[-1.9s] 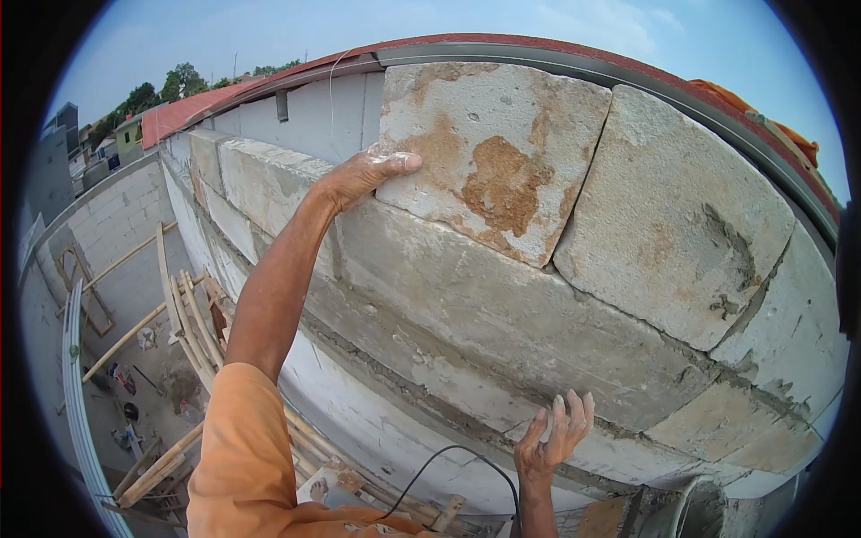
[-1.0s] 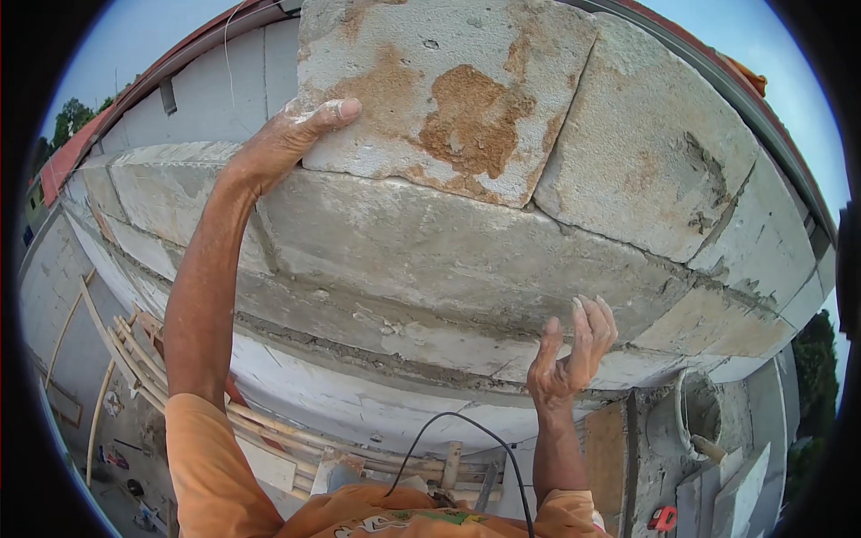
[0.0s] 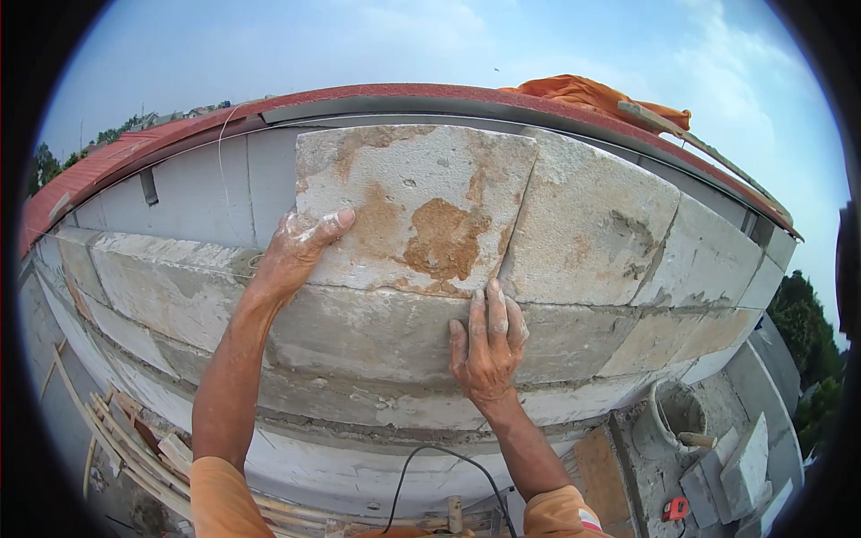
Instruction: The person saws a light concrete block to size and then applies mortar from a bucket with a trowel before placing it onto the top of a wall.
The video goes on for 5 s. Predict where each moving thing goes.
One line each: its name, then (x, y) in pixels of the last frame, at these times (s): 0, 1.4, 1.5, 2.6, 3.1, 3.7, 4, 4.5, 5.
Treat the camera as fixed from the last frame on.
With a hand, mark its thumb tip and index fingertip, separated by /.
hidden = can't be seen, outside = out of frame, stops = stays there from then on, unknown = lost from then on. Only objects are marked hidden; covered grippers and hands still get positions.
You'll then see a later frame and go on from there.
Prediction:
white concrete block with brown stains: (410, 206) (408, 206) (408, 205) (380, 187) (391, 195) (400, 228) (397, 216) (391, 195) (386, 175)
left hand: (354, 216)/(341, 205) (346, 227)/(333, 203) (347, 227)/(331, 202) (309, 213)/(291, 193) (312, 227)/(296, 206) (364, 316)/(356, 283) (414, 507)/(411, 490) (427, 409)/(422, 389) (324, 210)/(315, 191)
right hand: (459, 325)/(478, 297) (466, 338)/(487, 312) (468, 341)/(489, 316) (490, 509)/(502, 501) (487, 514)/(497, 507) outside outside outside outside

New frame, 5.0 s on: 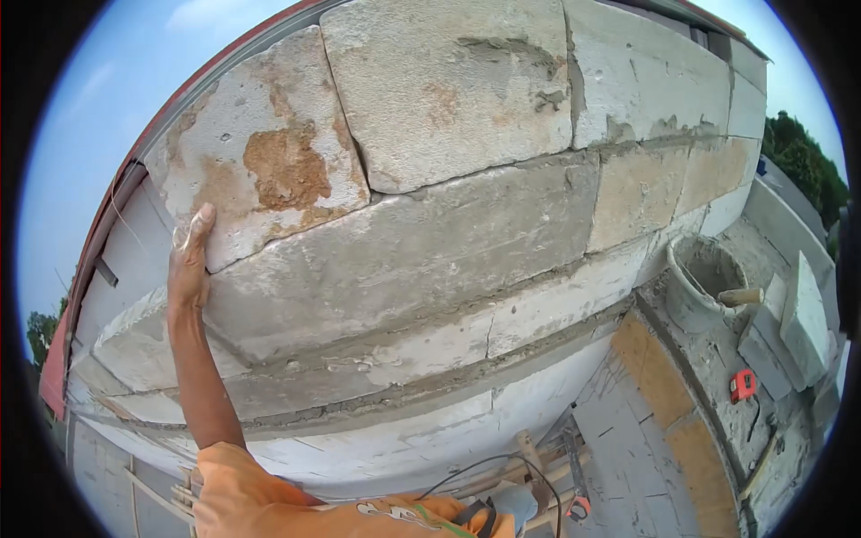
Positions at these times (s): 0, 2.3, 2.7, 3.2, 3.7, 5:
white concrete block with brown stains: (258, 151) hidden (239, 176) (148, 260) hidden (734, 442)
mortar trowel with wooden handle: (720, 297) (720, 297) (719, 303) (718, 294) (717, 277) hidden
right hand: (548, 527)/(551, 527) (752, 311)/(759, 290) (729, 297)/(738, 295) (730, 293)/(735, 291) (735, 282)/(731, 276) (759, 491)/(758, 497)

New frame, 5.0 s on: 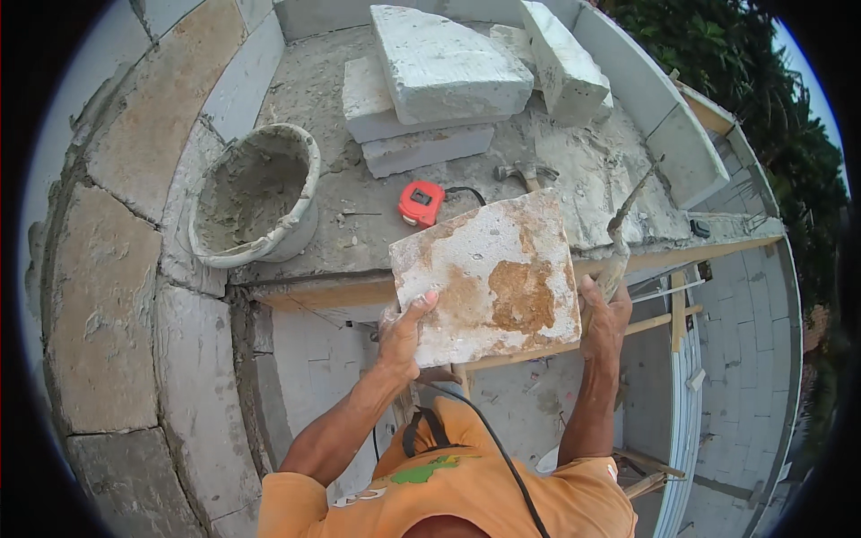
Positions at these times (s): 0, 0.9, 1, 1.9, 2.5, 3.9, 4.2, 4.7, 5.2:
white concrete block with brown stains: (487, 280) (587, 203) (590, 203) hidden hidden hidden hidden hidden hidden
mortar trowel with wooden handle: (619, 225) (673, 230) (672, 232) (317, 116) hidden hidden hidden hidden hidden
left hand: (432, 297)/(431, 279) (570, 192)/(551, 192) (572, 194)/(553, 194) (197, 537)/(155, 533) unknown
right hand: (588, 277)/(594, 273) (659, 277)/(674, 274) (654, 281)/(671, 277) (356, 229)/(345, 191) unknown

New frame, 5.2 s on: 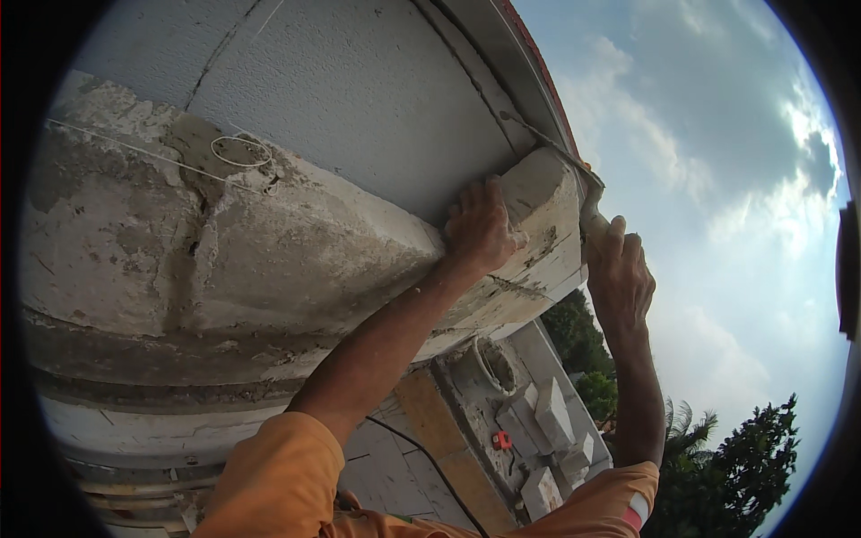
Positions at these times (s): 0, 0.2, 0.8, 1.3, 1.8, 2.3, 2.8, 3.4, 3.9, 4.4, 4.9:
mortar trowel with wooden handle: (589, 178) (575, 195) (598, 185) (594, 188) (583, 178) (597, 161) (602, 178) (585, 187) (588, 186) (591, 191) (597, 190)
right hand: (594, 243)/(614, 219) (586, 243)/(607, 221) (585, 243)/(611, 220) (592, 245)/(616, 224) (585, 246)/(605, 225) (584, 238)/(605, 221) (583, 233)/(609, 218) (589, 257)/(606, 246) (588, 248)/(605, 242) (582, 253)/(604, 247) (577, 251)/(600, 245)

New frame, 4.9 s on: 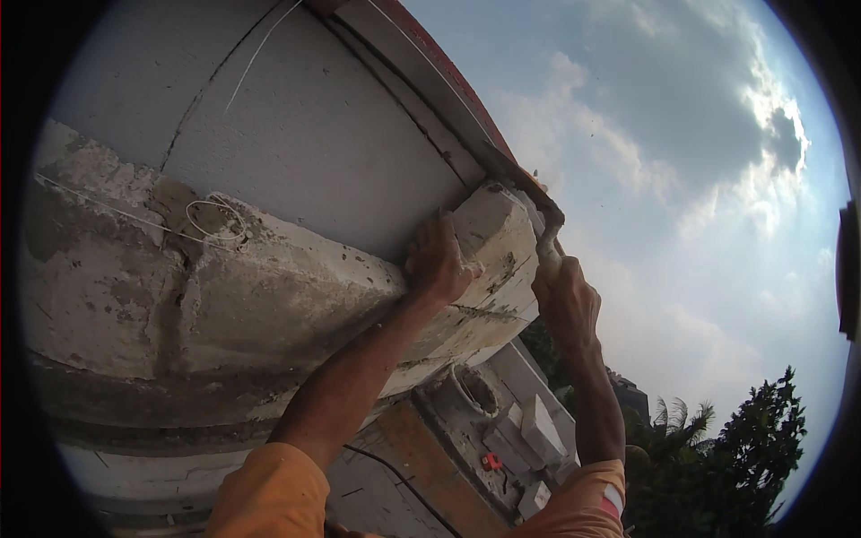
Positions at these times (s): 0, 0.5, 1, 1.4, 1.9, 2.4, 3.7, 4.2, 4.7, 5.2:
mortar trowel with wooden handle: (552, 214) (546, 219) (562, 197) (570, 191) (546, 221) (546, 195) (556, 219) (556, 249) (562, 317) (530, 351)
left hand: (477, 272)/(448, 216) (481, 270)/(451, 215) (485, 269)/(452, 215) (486, 269)/(454, 215) (481, 268)/(451, 216) (482, 267)/(452, 216) (476, 271)/(447, 217) (473, 270)/(447, 216) (466, 265)/(437, 209) (492, 233)/(456, 172)
right hand: (538, 274)/(559, 265) (539, 274)/(560, 266) (554, 260)/(574, 251) (558, 254)/(570, 232) (557, 263)/(572, 256) (560, 260)/(571, 254) (561, 280)/(575, 276) (555, 300)/(567, 295) (543, 364)/(557, 364) (505, 384)/(519, 385)

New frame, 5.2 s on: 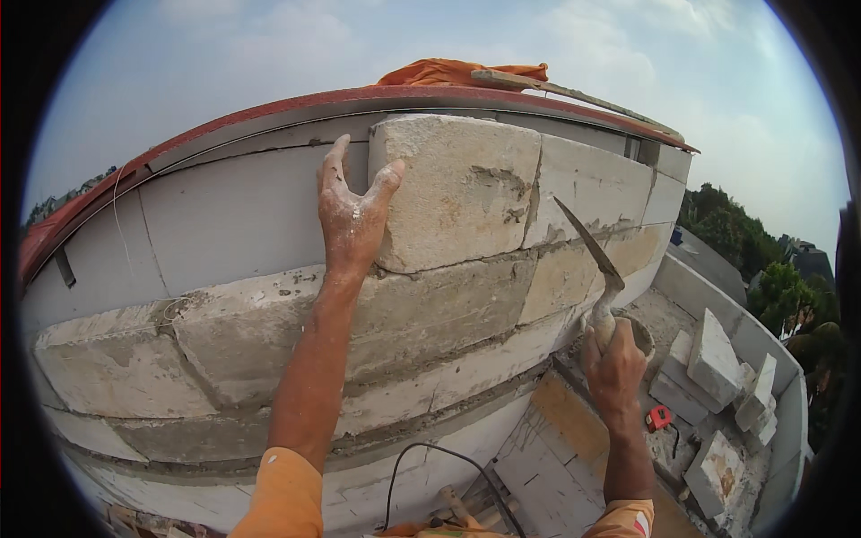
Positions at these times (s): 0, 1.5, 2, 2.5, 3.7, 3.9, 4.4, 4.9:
white concrete block with brown stains: (716, 476) (716, 476) (716, 476) (716, 476) (713, 466) (697, 447) (650, 425) (608, 397)
mortar trowel with wooden handle: (608, 276) (575, 363) (633, 427) (747, 485) (769, 479) (760, 458) (720, 414) (683, 378)
left hand: (406, 171)/(344, 146) (381, 307)/(350, 256) (538, 390)/(529, 372) (654, 434)/(645, 430) (676, 465)/(686, 428) (657, 450)/(664, 416) (603, 440)/(607, 417) (552, 416)/(550, 395)
right hand: (590, 335)/(609, 331) (554, 399)/(568, 391) (600, 444)/(609, 444) (708, 483)/(713, 487) (726, 503)/(730, 496) (716, 485)/(722, 477) (689, 450)/(691, 432) (665, 411)/(662, 402)

